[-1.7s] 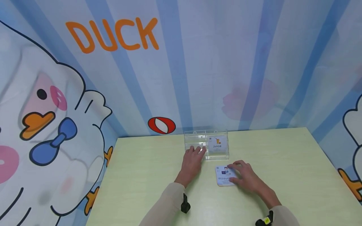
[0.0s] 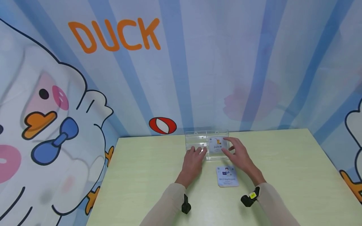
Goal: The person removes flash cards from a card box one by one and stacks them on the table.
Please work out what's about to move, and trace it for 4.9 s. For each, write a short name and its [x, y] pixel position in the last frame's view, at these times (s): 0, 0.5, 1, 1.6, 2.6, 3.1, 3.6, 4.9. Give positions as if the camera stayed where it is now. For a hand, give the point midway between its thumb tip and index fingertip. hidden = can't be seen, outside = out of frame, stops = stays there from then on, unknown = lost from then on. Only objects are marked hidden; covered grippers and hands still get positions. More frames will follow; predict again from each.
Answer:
juice flash card: [218, 145] [217, 145] [217, 145] [219, 144] [225, 158] [227, 172] [227, 175] [227, 176]
right hand: [219, 141] [217, 140] [217, 141] [220, 139] [224, 151] [225, 162] [225, 166] [225, 168]

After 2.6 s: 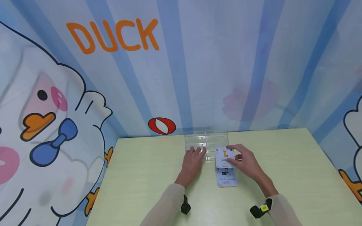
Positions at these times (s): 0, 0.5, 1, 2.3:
juice flash card: [225, 158] [227, 172] [226, 175] [226, 176]
right hand: [223, 150] [224, 162] [224, 166] [224, 168]

